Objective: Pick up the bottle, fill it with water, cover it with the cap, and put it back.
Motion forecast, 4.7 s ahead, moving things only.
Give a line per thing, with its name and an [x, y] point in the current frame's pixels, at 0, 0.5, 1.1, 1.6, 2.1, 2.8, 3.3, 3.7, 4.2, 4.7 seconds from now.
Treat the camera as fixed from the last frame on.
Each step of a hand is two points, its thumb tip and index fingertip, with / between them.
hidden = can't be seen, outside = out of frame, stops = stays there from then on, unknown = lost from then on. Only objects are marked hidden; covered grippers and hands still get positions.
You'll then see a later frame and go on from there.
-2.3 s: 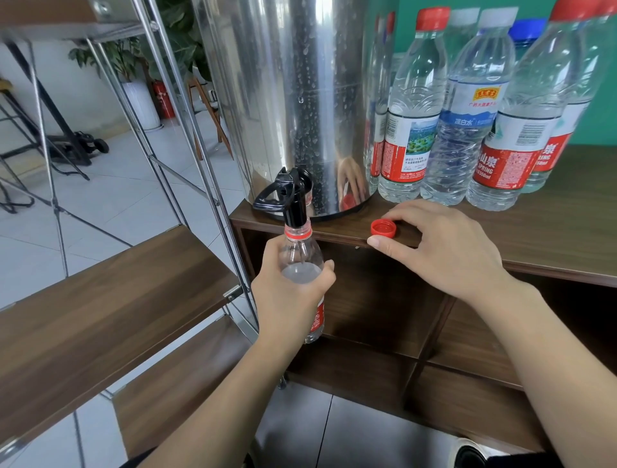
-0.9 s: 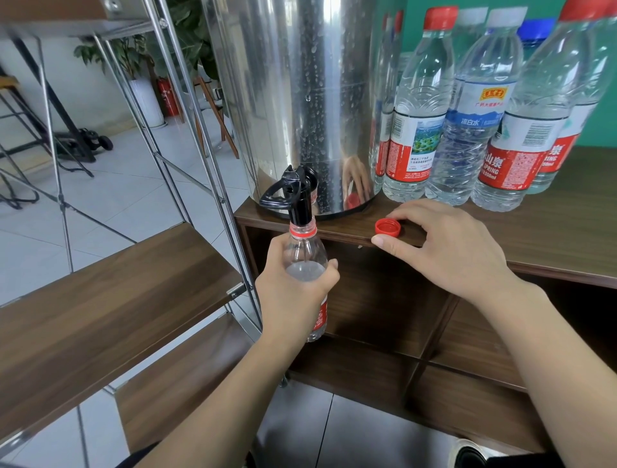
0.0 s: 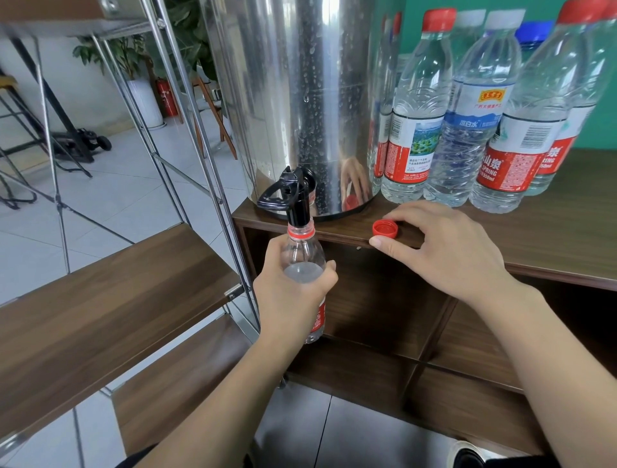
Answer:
right hand: [377, 235]/[383, 221] [376, 237]/[383, 221] [376, 237]/[383, 222] [376, 236]/[383, 221] [376, 236]/[384, 221] [376, 236]/[383, 221] [376, 236]/[384, 221] [377, 233]/[385, 217] [336, 212]/[342, 190] [283, 211]/[284, 188]

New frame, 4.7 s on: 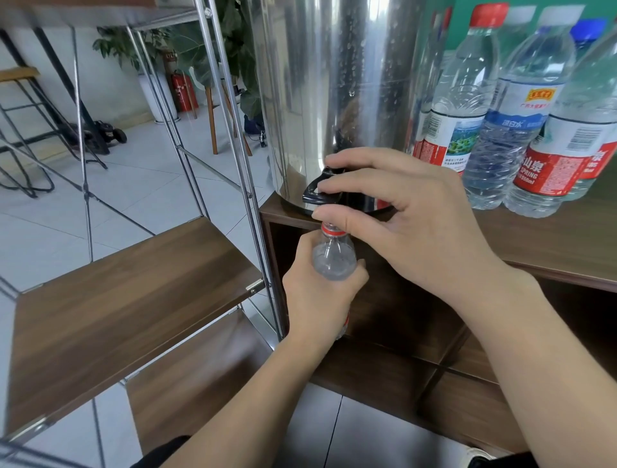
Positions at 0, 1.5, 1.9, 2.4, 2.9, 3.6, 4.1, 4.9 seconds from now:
clear plastic water bottle with red and white label: [334, 278] [334, 277] [333, 277] [333, 276] [334, 276] [333, 283] [344, 300] [375, 328]
red bottle cap: hidden hidden hidden hidden hidden [418, 227] [378, 247] [406, 273]
black dispenser tap lever: [320, 190] [320, 184] [322, 174] [324, 165] [332, 143] stops
left hand: [366, 262]/[336, 233] [367, 262]/[337, 236] [365, 264]/[339, 238] [365, 264]/[338, 237] [365, 263]/[339, 239] [366, 271]/[338, 248] [379, 295]/[351, 262] [415, 324]/[388, 282]
right hand: [327, 206]/[326, 183] [328, 189]/[333, 178] [329, 171]/[334, 174] [330, 159]/[338, 162] [344, 144]/[337, 138] [394, 241]/[405, 220] [359, 272]/[355, 232] [380, 292]/[375, 265]

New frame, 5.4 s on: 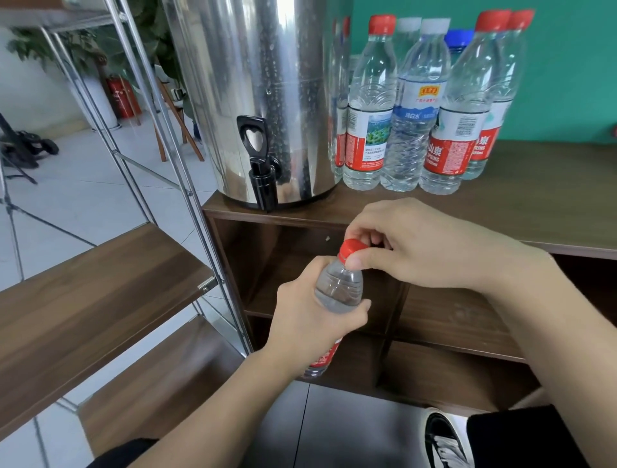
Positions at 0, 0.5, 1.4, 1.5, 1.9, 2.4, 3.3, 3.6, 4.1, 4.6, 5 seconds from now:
clear plastic water bottle with red and white label: [335, 305] [373, 313] [538, 138] [548, 134] [558, 131] [545, 128] [511, 120] stops
red bottle cap: [352, 250] [400, 247] [558, 29] [574, 27] [594, 24] [599, 20] [550, 19] stops
clear plastic water bottle with red and white label: hidden outside outside outside outside outside outside outside outside outside [560, 202]
left hand: [370, 302]/[349, 272] [402, 299]/[374, 264] [601, 102]/[560, 76] [608, 100]/[569, 80] [586, 143]/[533, 109] [453, 209]/[420, 207] [518, 219]/[501, 218] outside outside outside [592, 255]/[586, 198]
right hand: [345, 260]/[350, 250] [365, 248]/[401, 254] [553, 224]/[551, 218] [565, 224]/[562, 217] [561, 218]/[557, 214] [499, 211]/[508, 192] [581, 213]/[578, 206] outside outside outside outside

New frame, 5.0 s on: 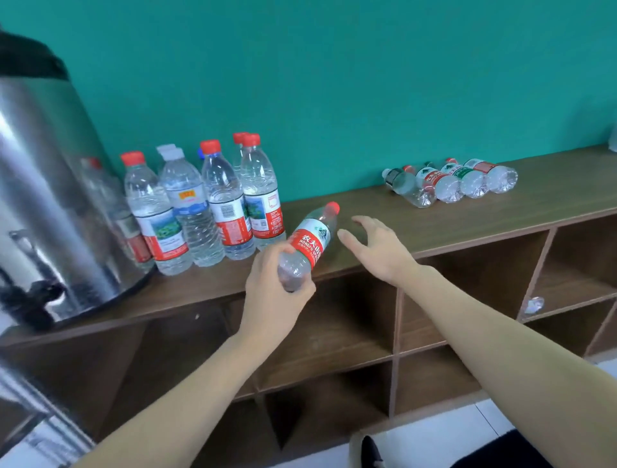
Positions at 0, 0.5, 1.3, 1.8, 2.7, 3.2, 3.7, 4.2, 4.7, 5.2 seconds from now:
black dispenser tap lever: [5, 278] [5, 278] [5, 278] [5, 278] [5, 278] [5, 278] [5, 278] outside [9, 310] outside
clear plastic water bottle with red and white label: [308, 245] [186, 312] [117, 366] [115, 373] [103, 398] [86, 399] [80, 396] [80, 389] stops
red bottle cap: [333, 207] [239, 251] [197, 288] [168, 315] [156, 298] stops
left hand: [314, 281]/[292, 247] [184, 356]/[148, 323] [141, 367]/[124, 330] [141, 376]/[127, 338] [122, 382]/[95, 369] [104, 377]/[72, 367] [99, 368]/[65, 358] [102, 360]/[61, 359] [103, 362]/[66, 353] [108, 358]/[76, 355]
right hand: [340, 231]/[352, 217] [212, 256]/[217, 251] [129, 300]/[148, 311] [137, 311]/[145, 319] [141, 315]/[147, 296] [135, 308]/[146, 281] [2, 293]/[12, 272] outside [26, 315]/[20, 291] [134, 302]/[151, 283]

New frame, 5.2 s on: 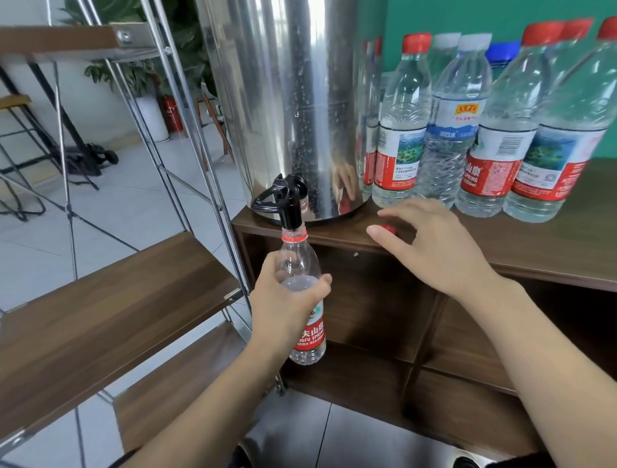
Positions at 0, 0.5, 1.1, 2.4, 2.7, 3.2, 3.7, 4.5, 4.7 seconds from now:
right hand: [373, 229]/[379, 212] [370, 233]/[380, 228] [369, 233]/[379, 229] [370, 233]/[380, 229] [370, 233]/[380, 229] [369, 232]/[381, 230] [370, 232]/[381, 230] [367, 234]/[376, 227] [367, 236]/[374, 224]

